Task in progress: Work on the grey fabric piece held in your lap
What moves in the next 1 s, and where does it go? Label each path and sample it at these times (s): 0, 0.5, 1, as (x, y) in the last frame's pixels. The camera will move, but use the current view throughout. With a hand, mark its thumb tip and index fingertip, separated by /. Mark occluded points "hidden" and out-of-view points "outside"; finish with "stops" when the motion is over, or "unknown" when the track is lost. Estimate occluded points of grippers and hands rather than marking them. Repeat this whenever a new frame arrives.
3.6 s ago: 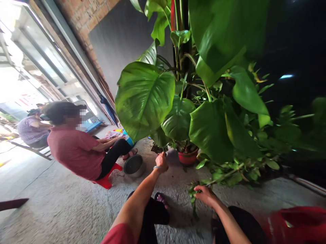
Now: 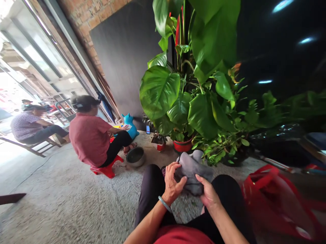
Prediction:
left hand: (185, 179)/(182, 168) (192, 177)/(191, 172) (172, 168)/(172, 162)

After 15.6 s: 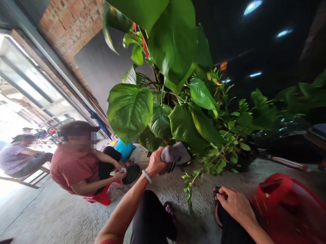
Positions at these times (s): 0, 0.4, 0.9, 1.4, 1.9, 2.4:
grey cleaning cloth: (176, 155) (174, 171) (163, 166) (163, 145) (193, 137) (218, 112)
left hand: (166, 155)/(165, 148) (163, 167)/(166, 160) (153, 165)/(154, 158) (153, 149)/(156, 142) (178, 145)/(184, 135) (198, 125)/(206, 115)
right hand: (220, 193)/(220, 196) (216, 192)/(216, 195) stops

